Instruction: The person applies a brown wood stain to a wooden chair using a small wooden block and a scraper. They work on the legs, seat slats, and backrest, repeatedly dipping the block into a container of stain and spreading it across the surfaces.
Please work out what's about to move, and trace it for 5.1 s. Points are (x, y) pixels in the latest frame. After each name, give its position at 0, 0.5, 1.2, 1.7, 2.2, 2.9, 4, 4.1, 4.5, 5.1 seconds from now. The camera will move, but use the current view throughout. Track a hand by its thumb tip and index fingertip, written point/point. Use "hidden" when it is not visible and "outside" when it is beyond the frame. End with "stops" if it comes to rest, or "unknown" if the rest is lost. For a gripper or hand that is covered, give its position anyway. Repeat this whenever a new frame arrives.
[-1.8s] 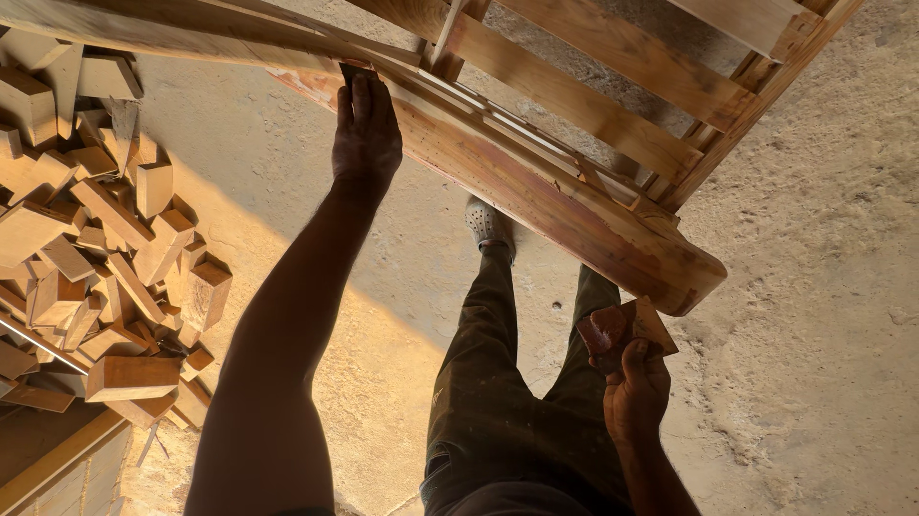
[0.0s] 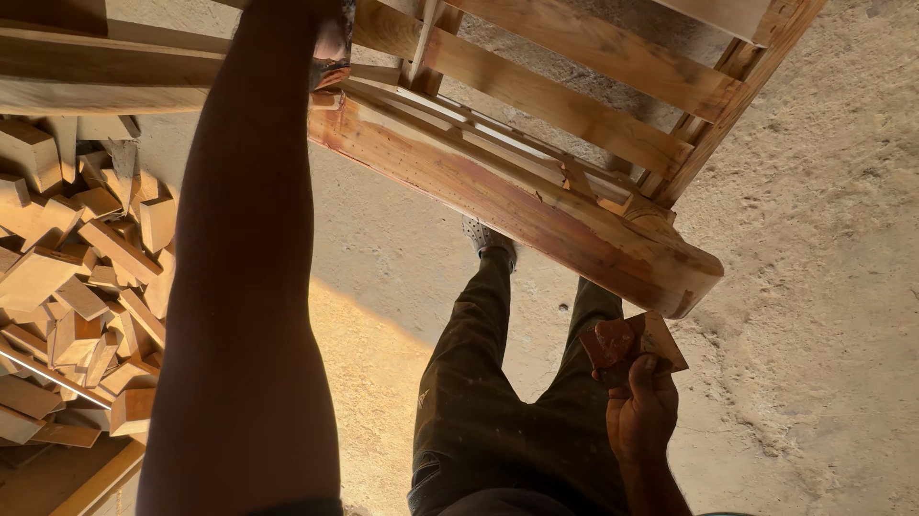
small dark metal scraper: hidden hidden (453, 142) (381, 306) (205, 336) outside outside outside outside hidden
small square board with brown paste: (632, 348) (619, 347) (648, 302) (665, 218) (372, 248) (177, 157) outside outside outside hidden
right hand: (647, 356)/(637, 338) (633, 355)/(622, 336) (670, 313)/(652, 287) (723, 219)/(697, 209) (404, 235)/(391, 229) (185, 151)/(179, 147) outside outside outside outside

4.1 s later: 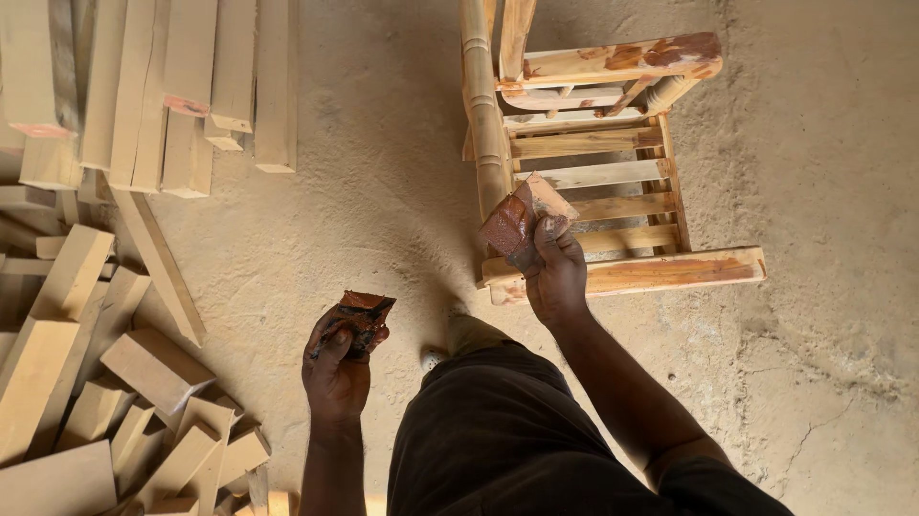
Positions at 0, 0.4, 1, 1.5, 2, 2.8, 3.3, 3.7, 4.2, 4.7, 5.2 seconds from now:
small dark metal scraper: (363, 317) (302, 241) (305, 89) outside outside outside outside outside outside outside outside
small square board with brown paste: (527, 222) (433, 205) (401, 132) (352, 22) outside outside outside outside outside outside outside
left hand: (342, 335)/(349, 306) (275, 252)/(291, 228) (280, 82)/(306, 73) outside outside outside outside outside outside outside outside
right hand: (546, 223)/(531, 214) (457, 210)/(444, 196) (421, 138)/(402, 132) (366, 31)/(358, 18) outside outside outside outside outside outside outside

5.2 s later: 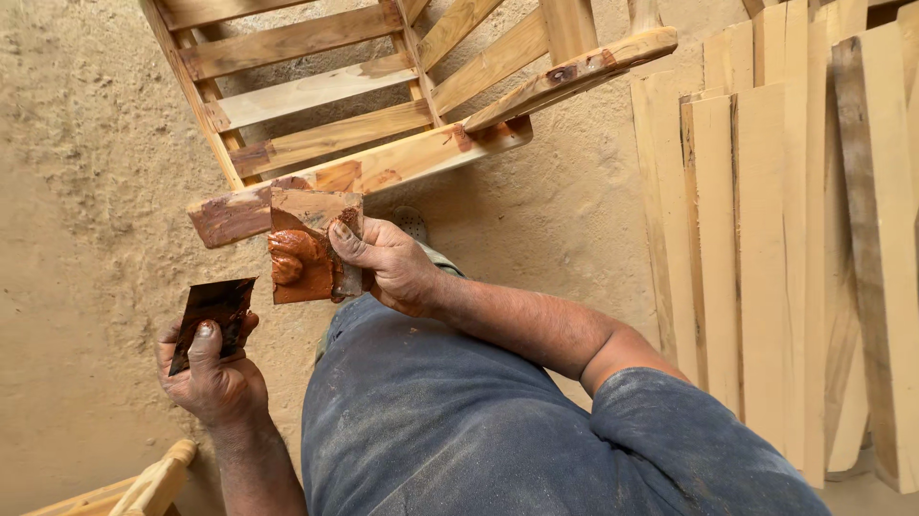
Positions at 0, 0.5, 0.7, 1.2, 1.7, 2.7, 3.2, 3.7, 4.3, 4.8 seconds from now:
small dark metal scraper: (215, 315) (262, 275) (295, 293) (336, 312) (402, 298) (281, 359) (200, 372) (43, 398) outside outside
small square board with brown paste: (316, 245) (393, 246) (423, 300) (473, 337) (506, 292) (391, 302) (282, 310) (71, 285) outside outside
left hand: (206, 326)/(189, 311) (251, 282)/(242, 267) (284, 301)/(278, 286) (327, 319)/(327, 307) (396, 307)/(389, 295) (274, 371)/(268, 360) (191, 382)/(189, 372) (31, 409)/(19, 406) outside outside
right hand: (341, 228)/(312, 232) (415, 242)/(398, 231) (447, 303)/(426, 288) (495, 338)/(473, 324) (528, 289)/(503, 280) (415, 291)/(387, 283) (298, 294)/(273, 287) (72, 258)/(78, 281) outside outside

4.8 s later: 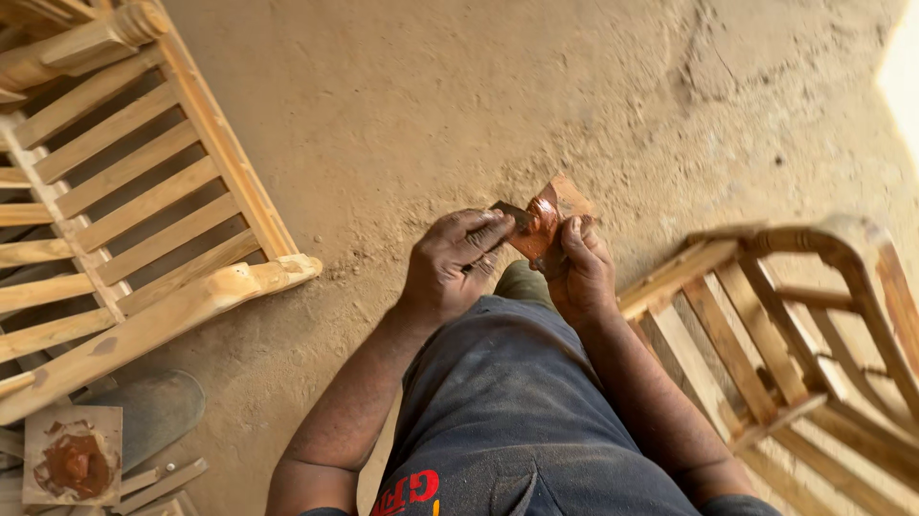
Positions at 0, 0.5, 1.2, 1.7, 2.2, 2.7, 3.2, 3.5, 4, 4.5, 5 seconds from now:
small dark metal scraper: (511, 221) (368, 65) outside outside outside outside outside outside outside outside outside
small square board with brown paste: (554, 222) (503, 17) outside outside outside outside outside outside outside outside outside
left hand: (499, 249)/(503, 221) (358, 73)/(359, 72) outside outside outside outside outside outside outside outside outside
right hand: (575, 225)/(557, 219) (522, 12)/(510, 11) outside outside outside outside outside outside outside outside outside

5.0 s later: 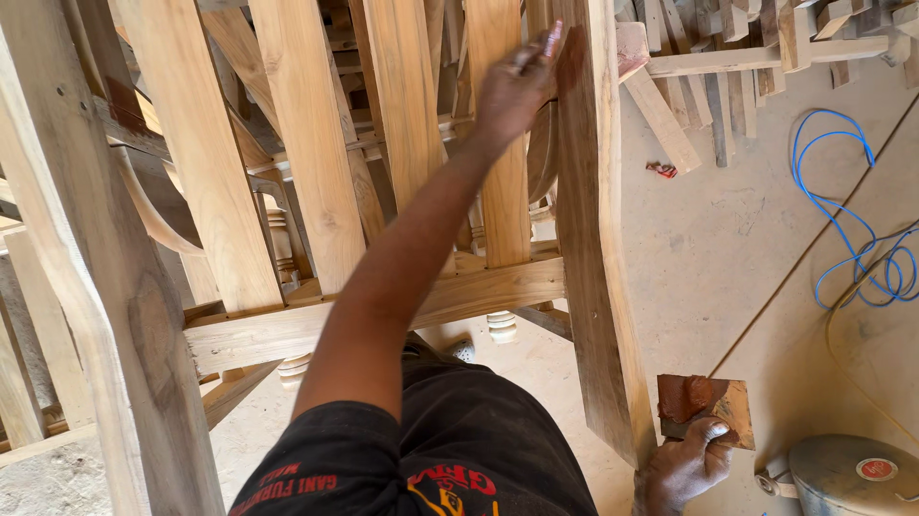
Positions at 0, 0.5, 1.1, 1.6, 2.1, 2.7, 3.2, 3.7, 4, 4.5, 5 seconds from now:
small dark metal scraper: (546, 46) (533, 58) (545, 99) (564, 83) (534, 246) (394, 324) (226, 219) (132, 154) (89, 125) (88, 113) (83, 116)
small square board with brown paste: (704, 410) (703, 410) (704, 412) (705, 420) (701, 394) (706, 291) (610, 233) (437, 146) (445, 122) (444, 132) (438, 128)
left hand: (545, 63)/(550, 59) (537, 62)/(542, 81) (545, 109)/(550, 106) (549, 99)/(558, 86) (529, 247)/(544, 229) (385, 326)/(397, 308) (219, 236)/(236, 196) (130, 158)/(114, 115) (153, 184)/(133, 140) (168, 186)/(152, 144) (171, 184)/(140, 144)
right hand: (723, 418)/(702, 411) (721, 419)/(701, 424) (723, 423)/(707, 418) (719, 430)/(701, 432) (721, 407)/(717, 386) (734, 302)/(715, 273) (632, 252)/(614, 245) (444, 149)/(433, 132) (447, 119)/(443, 113) (447, 127)/(432, 124) (442, 127)/(439, 129)

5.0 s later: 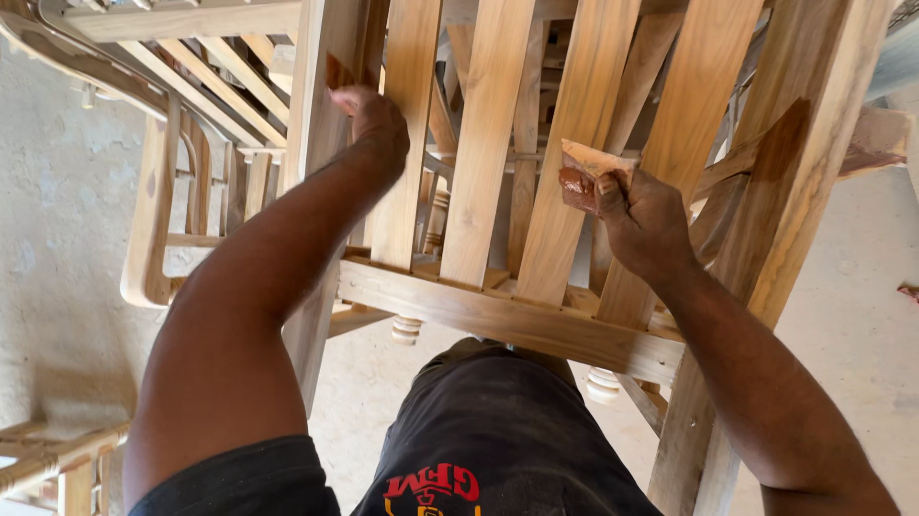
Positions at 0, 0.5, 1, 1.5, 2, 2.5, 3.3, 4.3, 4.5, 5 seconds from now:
small dark metal scraper: (339, 96) (339, 93) (340, 101) (343, 108) (344, 99) (333, 90) outside outside outside outside
small square board with brown paste: (596, 178) (608, 169) (634, 161) (639, 154) (639, 160) (649, 166) (663, 158) (670, 161) stops
left hand: (372, 159)/(365, 123) (360, 150)/(367, 114) (373, 148)/(369, 114) (370, 147)/(365, 114) (372, 141)/(365, 107) (382, 142)/(370, 119) outside outside outside outside
right hand: (598, 178)/(598, 178) (615, 171)/(608, 174) (642, 162)/(629, 162) (648, 155)/(638, 173) (650, 160)/(637, 171) (662, 169)/(643, 179) (666, 162)/(665, 184) (673, 168)/(672, 168) (675, 165)/(673, 165) (676, 166)/(674, 173)

